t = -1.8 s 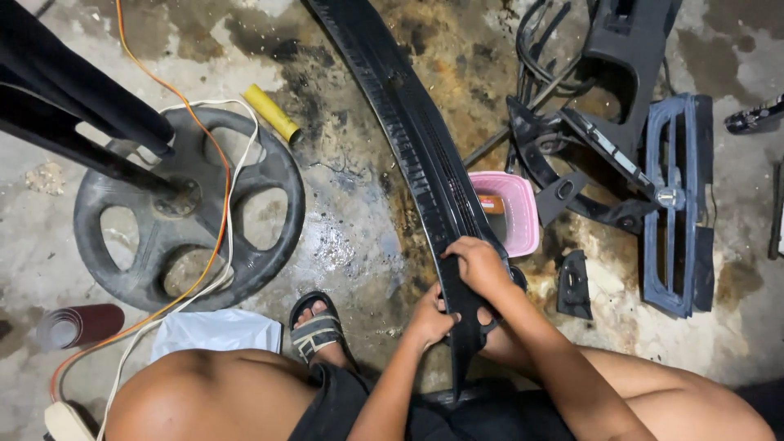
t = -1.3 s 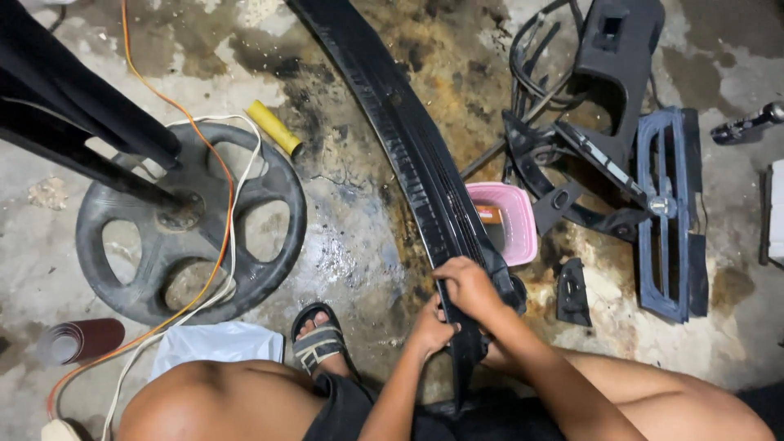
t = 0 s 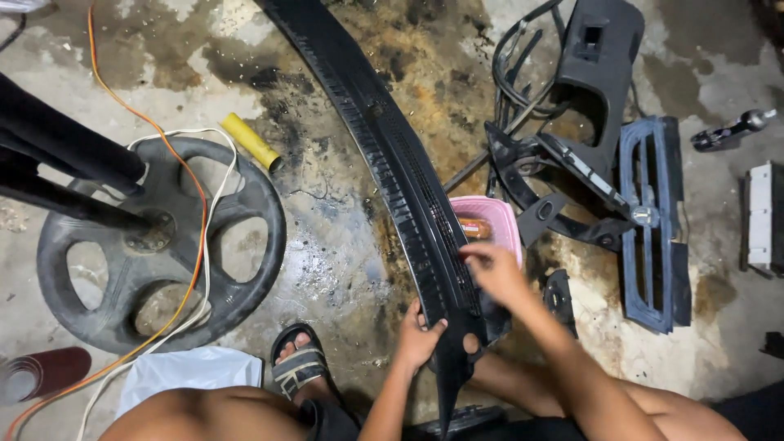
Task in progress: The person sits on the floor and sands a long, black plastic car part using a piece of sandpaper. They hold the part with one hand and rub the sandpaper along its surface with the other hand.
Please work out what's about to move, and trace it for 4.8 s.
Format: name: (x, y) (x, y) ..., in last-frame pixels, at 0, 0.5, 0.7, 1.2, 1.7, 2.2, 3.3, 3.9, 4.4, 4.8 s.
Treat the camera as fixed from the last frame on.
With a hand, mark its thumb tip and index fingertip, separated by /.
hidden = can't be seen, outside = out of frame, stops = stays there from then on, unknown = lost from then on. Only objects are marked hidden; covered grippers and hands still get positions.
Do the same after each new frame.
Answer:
small reddish-brown sandpaper piece: (467, 255) hidden hidden hidden (424, 292) (428, 291) (469, 284) (428, 294) (428, 292) (487, 252)
left hand: (445, 320)/(433, 295) (448, 323)/(441, 304) stops
right hand: (471, 262)/(460, 250) (438, 291)/(423, 290) (438, 288)/(425, 288) (440, 295)/(420, 289) (441, 297)/(423, 290) (442, 296)/(424, 289) (469, 285)/(471, 269) (442, 300)/(427, 290) (441, 296)/(424, 289) (486, 254)/(489, 243)

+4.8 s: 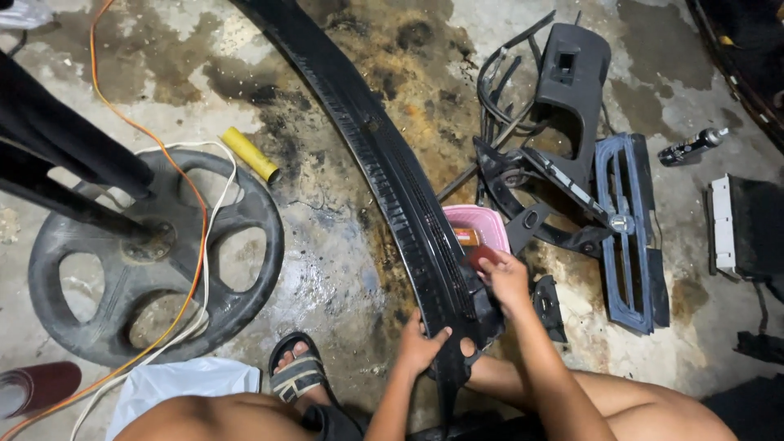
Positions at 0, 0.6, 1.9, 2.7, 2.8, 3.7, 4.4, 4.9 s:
small reddish-brown sandpaper piece: (481, 257) (468, 252) hidden hidden hidden (460, 289) (425, 287) (420, 286)
left hand: (449, 328)/(436, 312) (436, 316)/(418, 301) (434, 321)/(427, 294) (434, 320)/(431, 295) (434, 320)/(430, 294) (432, 313)/(417, 293) (440, 316)/(424, 291) (441, 317)/(420, 290)
right hand: (481, 259)/(483, 249) (472, 265)/(462, 258) (435, 299)/(417, 297) (430, 298)/(411, 296) (426, 298)/(408, 295) (457, 290)/(459, 282) (439, 294)/(422, 285) (431, 291)/(417, 283)

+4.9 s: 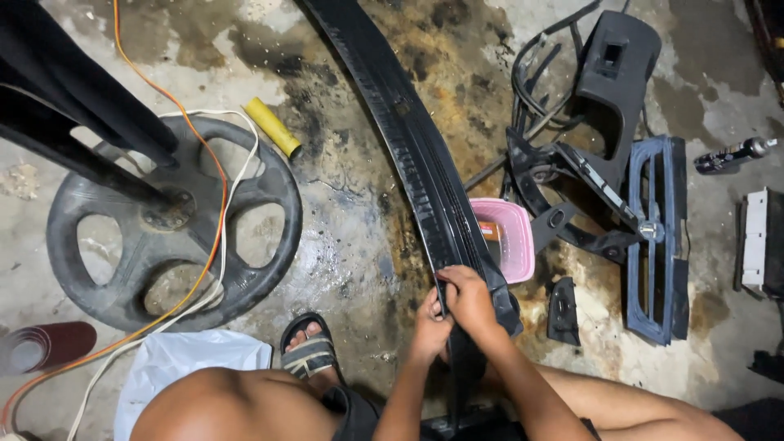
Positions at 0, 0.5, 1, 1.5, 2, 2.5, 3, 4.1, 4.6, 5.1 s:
left hand: (457, 308)/(438, 279) (456, 311)/(433, 285) (457, 307)/(437, 278) (456, 305)/(441, 280) (458, 307)/(438, 283) (455, 309)/(435, 283) (452, 309)/(448, 290) (459, 309)/(441, 283) stops

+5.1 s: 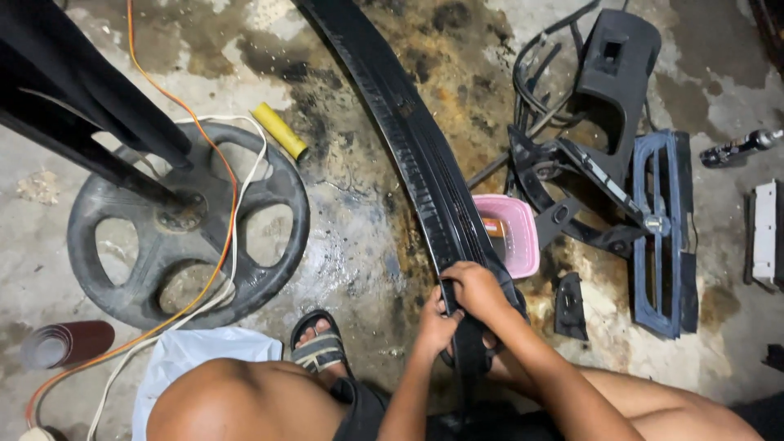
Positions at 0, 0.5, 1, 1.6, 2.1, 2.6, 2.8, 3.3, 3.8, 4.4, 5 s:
small reddish-brown sandpaper piece: hidden hidden hidden hidden (498, 236) (514, 248) (491, 247) hidden hidden hidden hidden
right hand: (456, 278)/(439, 279) (451, 275)/(439, 280) (461, 271)/(449, 272) (449, 286)/(433, 279) (499, 239)/(502, 228) (506, 255)/(511, 244) (495, 257)/(493, 252) (476, 250)/(468, 243) (446, 279)/(428, 275) (456, 271)/(438, 269) (457, 265)/(440, 264)

